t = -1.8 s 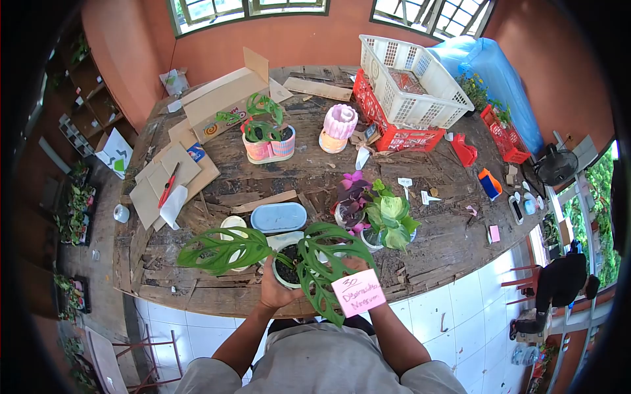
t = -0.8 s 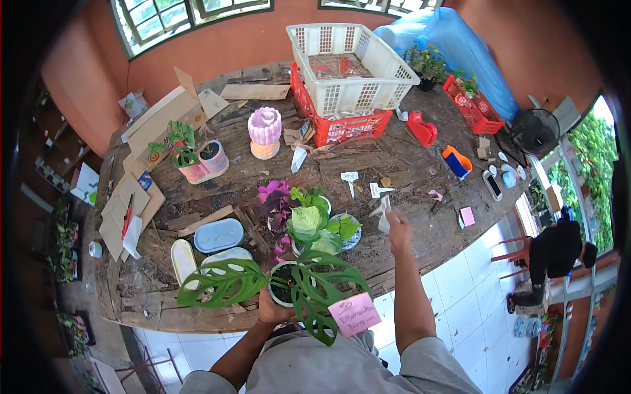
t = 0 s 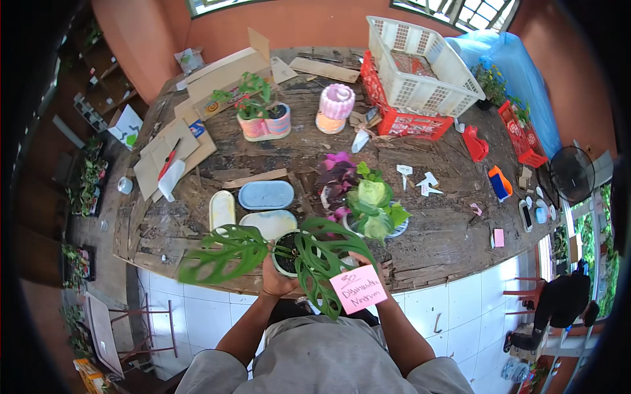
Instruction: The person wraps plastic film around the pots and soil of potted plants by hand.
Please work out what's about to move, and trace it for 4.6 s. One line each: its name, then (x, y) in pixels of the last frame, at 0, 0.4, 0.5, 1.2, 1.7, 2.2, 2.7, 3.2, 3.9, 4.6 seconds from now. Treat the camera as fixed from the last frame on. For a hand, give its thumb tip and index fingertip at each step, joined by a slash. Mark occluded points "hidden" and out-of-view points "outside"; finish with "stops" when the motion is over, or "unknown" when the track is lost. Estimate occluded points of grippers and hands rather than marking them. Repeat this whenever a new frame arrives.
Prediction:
roll of clear plastic film: hidden hidden hidden (300, 214) (295, 216) (292, 217) (328, 233) hidden hidden hidden
left hand: (304, 278)/(283, 239) (293, 280)/(269, 243) (290, 281)/(275, 248) (293, 208)/(298, 199) (287, 201)/(294, 203) (283, 200)/(289, 202) (268, 208)/(269, 210) (261, 241)/(271, 238) (293, 280)/(274, 242) (251, 250)/(260, 228)
right hand: (347, 270)/(347, 256) (328, 247)/(334, 224) (325, 242)/(330, 219) (298, 224)/(301, 195) (297, 227)/(295, 198) (295, 229)/(288, 203) (321, 233)/(324, 219) (319, 250)/(319, 246) (319, 254)/(316, 247) (302, 241)/(298, 240)

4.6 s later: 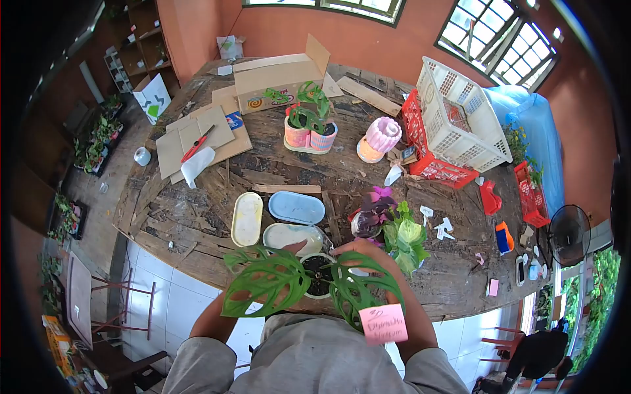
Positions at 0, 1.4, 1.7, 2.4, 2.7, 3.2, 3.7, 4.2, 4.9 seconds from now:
monstera plant in pale green pot with pink note: (317, 275) (317, 277) (324, 265) (307, 197) (321, 222) (345, 246) (331, 235) (343, 239) (351, 243)
roll of clear plastic film: hidden hidden (351, 292) (379, 262) (387, 222) (392, 199) (396, 253) (415, 256) (398, 207)
left hand: (285, 263)/(294, 242) (325, 284)/(313, 252) (330, 300)/(315, 245) (313, 232)/(282, 177) (332, 268)/(295, 191) (337, 290)/(322, 219) (339, 282)/(327, 205) (339, 289)/(335, 210) (348, 284)/(332, 203)
right hand: (341, 265)/(336, 262) (347, 298)/(340, 280) (373, 275)/(362, 254) (384, 262)/(382, 237) (398, 206)/(391, 194) (398, 174)/(376, 170) (419, 243)/(407, 223) (415, 229)/(408, 205) (415, 196)/(394, 183)

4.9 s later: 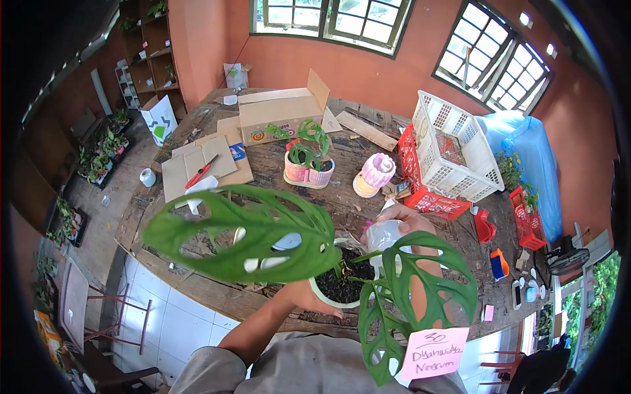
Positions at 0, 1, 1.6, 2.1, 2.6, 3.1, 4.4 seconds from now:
monstera plant in pale green pot with pink note: (341, 274) (331, 238) hidden hidden hidden (342, 256) (348, 257)
roll of clear plastic film: (384, 242) (362, 300) hidden hidden (372, 220) hidden (370, 296)
left hand: (339, 312)/(325, 237) (343, 283)/(316, 210) unknown
right hand: (399, 232)/(381, 220) (376, 305)/(377, 273) (370, 314)/(366, 293) (345, 278)/(340, 257) (383, 207)/(378, 197) (413, 282)/(402, 255) (384, 285)/(379, 274)

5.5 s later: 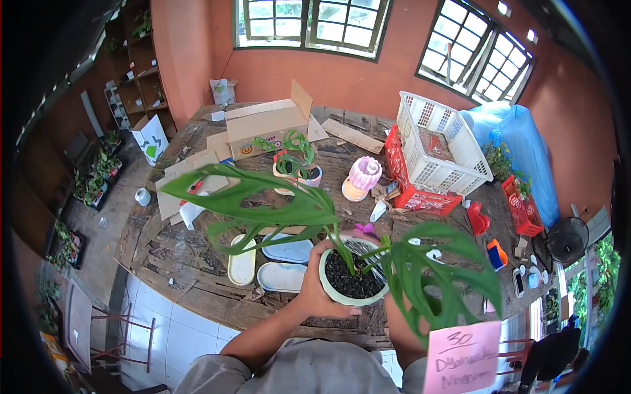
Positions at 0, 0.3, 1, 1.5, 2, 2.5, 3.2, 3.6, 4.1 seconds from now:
monstera plant in pale green pot with pink note: (353, 271) (353, 273) (337, 262) (326, 263) (311, 243) (328, 273) (303, 252) (310, 247) (306, 242)
roll of clear plastic film: (367, 241) (367, 224) (379, 285) (366, 290) (343, 299) (330, 228) (355, 279) (337, 296) (307, 296)
left hand: (358, 310)/(334, 243) (359, 307)/(337, 246) (349, 297)/(329, 247) (327, 296)/(304, 233) (319, 282)/(286, 218) (327, 310)/(307, 240) (326, 287)/(301, 237) (319, 281)/(294, 220) (306, 270)/(283, 214)
right hand: (352, 243)/(345, 231) (386, 220)/(374, 208) (419, 269)/(411, 254) (370, 266)/(366, 265) (352, 307)/(341, 283) (342, 233)/(328, 221) (359, 252)/(352, 247) (341, 272)/(330, 265) (313, 296)/(307, 281)

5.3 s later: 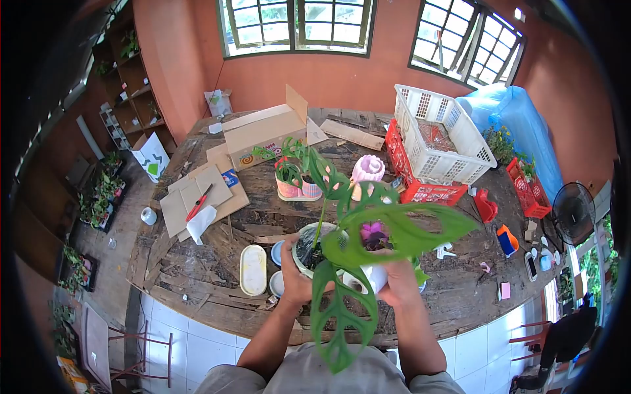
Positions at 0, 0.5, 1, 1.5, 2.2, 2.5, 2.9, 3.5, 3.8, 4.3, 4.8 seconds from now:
monstera plant in pale green pot with pink note: (318, 250) (318, 255) (305, 240) (329, 257) (321, 244) (324, 253) (312, 244) (341, 276) (338, 268) (333, 264) (319, 270)
roll of clear plastic film: (365, 279) (365, 282) (338, 303) (348, 291) (363, 273) (370, 278) (359, 288) (339, 226) (364, 230) (373, 247) (343, 260)
left hand: (340, 280)/(299, 236) (327, 285)/(302, 228) (323, 271)/(284, 221) (335, 280)/(308, 234) (346, 270)/(298, 235) (329, 288)/(291, 224) (327, 282)/(287, 224) (347, 311)/(318, 253) (351, 302)/(319, 253) (350, 295)/(313, 251) (331, 291)/(305, 259)
right hand: (374, 254)/(369, 253) (379, 249)/(373, 249) (349, 313)/(343, 285) (439, 368)/(424, 361) (380, 239)/(369, 235) (376, 255)/(369, 243) (371, 286)/(360, 259) (352, 224)/(345, 217) (387, 217)/(375, 208) (404, 229)/(393, 225) (358, 249)/(355, 241)

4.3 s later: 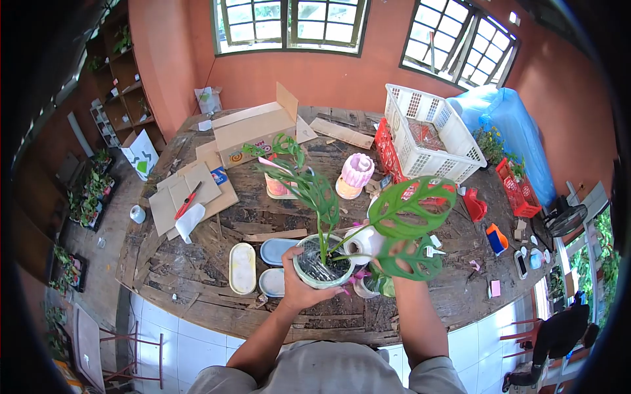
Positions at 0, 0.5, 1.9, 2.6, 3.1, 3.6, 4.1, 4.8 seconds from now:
monstera plant in pale green pot with pink note: (323, 261) (309, 268) (302, 276) (284, 261) (308, 281) (301, 268) (299, 269) (296, 267)
roll of clear plastic film: (363, 244) (333, 258) (317, 304) (312, 295) (303, 247) (330, 247) (325, 251) (324, 291)
left hand: (341, 292)/(303, 248) (321, 289)/(295, 256) (305, 269)/(293, 264) (295, 277)/(267, 250) (311, 308)/(289, 260) (315, 287)/(284, 263) (315, 288)/(285, 267) (311, 281)/(281, 265)
right hand: (394, 226)/(384, 223) (348, 246)/(345, 238) (317, 293)/(314, 287) (312, 299)/(310, 285) (305, 255)/(301, 247) (344, 228)/(336, 220) (332, 232)/(327, 231) (325, 274)/(323, 271)

